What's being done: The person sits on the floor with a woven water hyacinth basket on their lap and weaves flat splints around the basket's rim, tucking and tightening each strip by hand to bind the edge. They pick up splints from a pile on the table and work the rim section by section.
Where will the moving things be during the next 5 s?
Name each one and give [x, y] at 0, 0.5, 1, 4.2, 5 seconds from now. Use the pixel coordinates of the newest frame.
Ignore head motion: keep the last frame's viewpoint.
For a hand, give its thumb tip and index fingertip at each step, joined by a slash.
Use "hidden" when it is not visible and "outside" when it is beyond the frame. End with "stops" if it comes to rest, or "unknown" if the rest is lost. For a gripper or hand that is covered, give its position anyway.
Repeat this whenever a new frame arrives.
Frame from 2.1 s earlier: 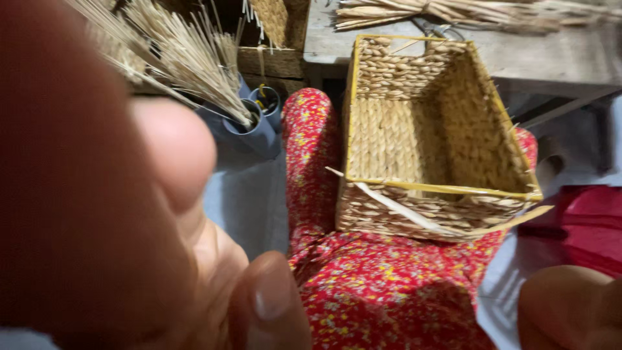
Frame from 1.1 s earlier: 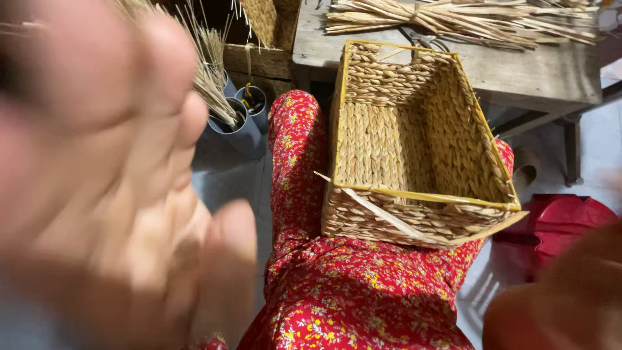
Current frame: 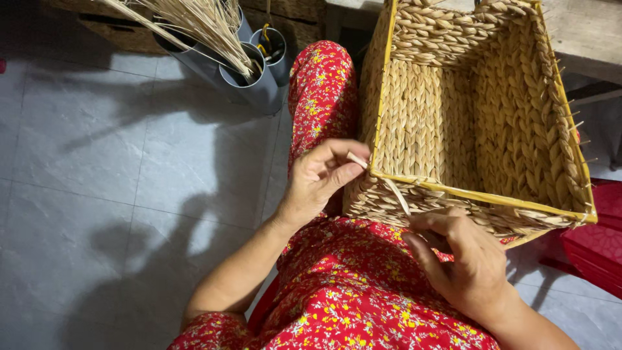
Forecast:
long flat pale splint: [437, 238] [412, 250] [414, 266] [568, 77] [512, 183]
left hand: [357, 167]/[361, 156] [355, 167]/[357, 163] [372, 175]/[379, 166] [377, 183]/[372, 169] [372, 191]/[375, 177]
right hand: [411, 233]/[426, 223] [371, 255]/[373, 247] [362, 278]/[354, 259] outside [516, 35]/[487, 50]

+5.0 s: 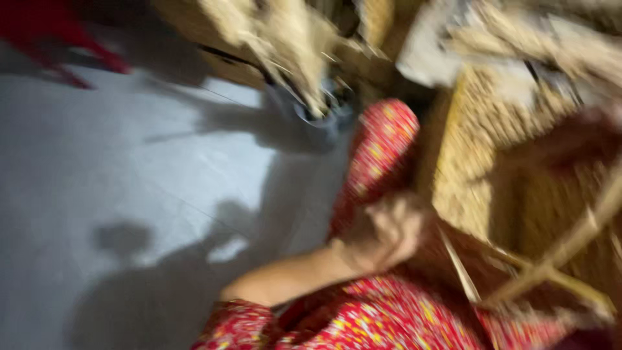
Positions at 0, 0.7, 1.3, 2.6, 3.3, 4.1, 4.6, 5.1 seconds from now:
rectangular woven water hyacinth basket: [515, 199] [472, 170] [511, 201] [518, 201] [521, 200] stops
long flat pale splint: [554, 258] [501, 162] [474, 153] [474, 194] [483, 198] [440, 178] [441, 190] [446, 222]
left hand: [420, 233]/[425, 222] [443, 205]/[438, 199] [422, 223]/[422, 218] [425, 237]/[427, 226] [421, 227]/[417, 222] [422, 229]/[430, 224] stops
right hand: [568, 133]/[542, 140] [511, 146]/[494, 158] [528, 140]/[503, 154] [460, 182]/[453, 187] [455, 181]/[449, 190] [450, 184]/[440, 189] [441, 209]/[431, 210] [435, 232]/[425, 223]

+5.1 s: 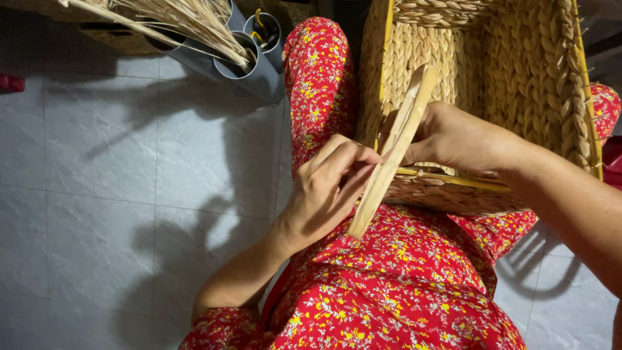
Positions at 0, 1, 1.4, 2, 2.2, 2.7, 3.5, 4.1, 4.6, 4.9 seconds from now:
long flat pale splint: [400, 146] [419, 152] [405, 106] [395, 112] [391, 111] [398, 117] [380, 149] [392, 267] [412, 268] [410, 269]
left hand: [373, 167]/[373, 157] [386, 161]/[385, 155] [385, 154]/[379, 154] [379, 150]/[369, 151] [378, 150]/[369, 151] [377, 151]/[368, 154] [383, 160]/[374, 143] [380, 153]/[372, 147] [375, 164]/[381, 156] [364, 167]/[385, 157]
right hand: [394, 158]/[384, 150] [408, 160]/[395, 156] [434, 133]/[443, 115] [377, 185]/[384, 171] [381, 178]/[391, 174] [393, 183]/[397, 172] [383, 221]/[394, 223] [385, 223]/[374, 206] outside outside

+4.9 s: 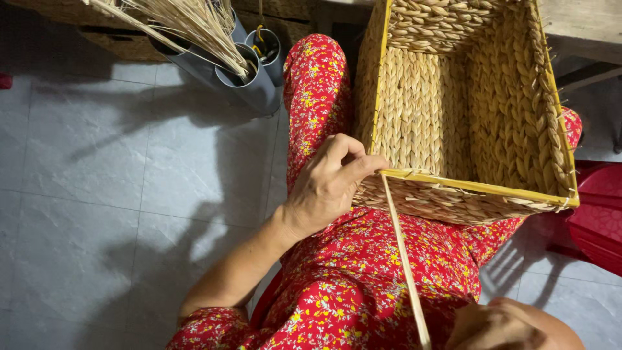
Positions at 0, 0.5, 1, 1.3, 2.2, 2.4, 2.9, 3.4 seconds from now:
rectangular woven water hyacinth basket: [465, 109] [463, 107] [466, 107] [465, 107] [468, 111] [467, 111] [493, 99] [497, 104]
long flat pale splint: [406, 267] [390, 265] [377, 267] [386, 269] [452, 144] [489, 76] [548, 184] [565, 167]
left hand: [363, 172]/[384, 161] [376, 165]/[382, 155] [377, 169]/[380, 160] [377, 174]/[383, 164] [379, 162]/[385, 139] [377, 134]/[364, 102] [387, 156]/[384, 97] [380, 147]/[387, 91]
right hand: outside [399, 201]/[391, 178] [395, 198]/[383, 178] [396, 199]/[389, 171] [442, 150]/[429, 145] [517, 62]/[492, 75] [558, 183]/[557, 172] [566, 166]/[566, 157]

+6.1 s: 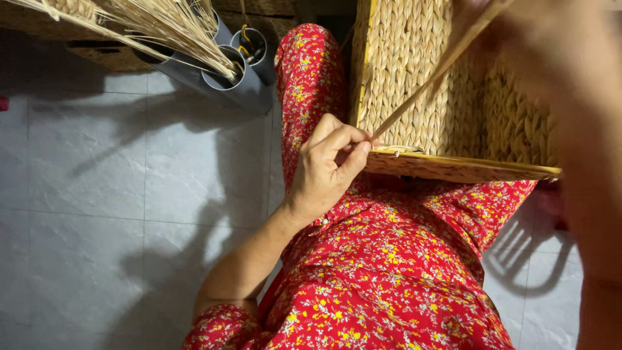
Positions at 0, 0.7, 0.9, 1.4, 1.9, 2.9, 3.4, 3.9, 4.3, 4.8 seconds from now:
long flat pale splint: [452, 56] [480, 54] [477, 55] [479, 55] [488, 68] [439, 41] [378, 92] [402, 240] [415, 248] [397, 259]
left hand: [368, 144]/[366, 141] [360, 144]/[363, 142] [366, 157]/[364, 147] [369, 153]/[369, 144] [375, 156]/[371, 146] [366, 146]/[362, 143] [366, 141]/[362, 140] [366, 138]/[361, 138] [371, 143]/[365, 137] [370, 154]/[371, 142]
right hand: [456, 4]/[441, 21] [414, 62]/[412, 73] [417, 62]/[411, 75] [404, 89]/[401, 91] [403, 97]/[401, 97] [403, 160]/[408, 143] [397, 201]/[398, 196] [390, 205]/[372, 186] [422, 280]/[413, 261] [441, 348]/[416, 333]

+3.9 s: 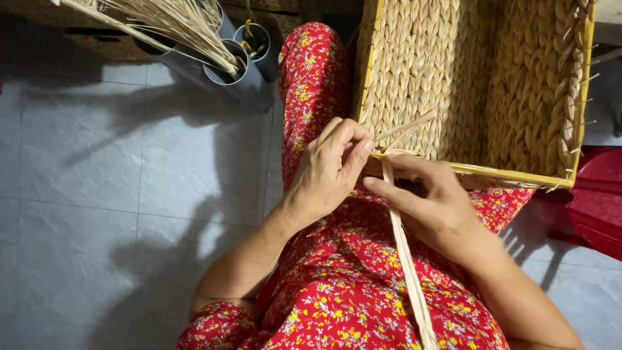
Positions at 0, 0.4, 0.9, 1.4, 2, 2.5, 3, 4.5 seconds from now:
long flat pale splint: [401, 243] [414, 251] [396, 261] [402, 256] [428, 44] [449, 52] [435, 66] [390, 176]
left hand: [368, 140]/[364, 139] [373, 145]/[368, 139] [372, 156]/[373, 144] [376, 157]/[380, 148] [385, 155]/[374, 151] [381, 150]/[375, 150] [380, 164]/[371, 153] [378, 150]/[368, 150]
right hand: [390, 208]/[373, 187] [420, 283]/[412, 264] outside/[413, 336] outside/[473, 345] outside outside/[470, 27] [433, 57]/[417, 78] [403, 237]/[404, 229]

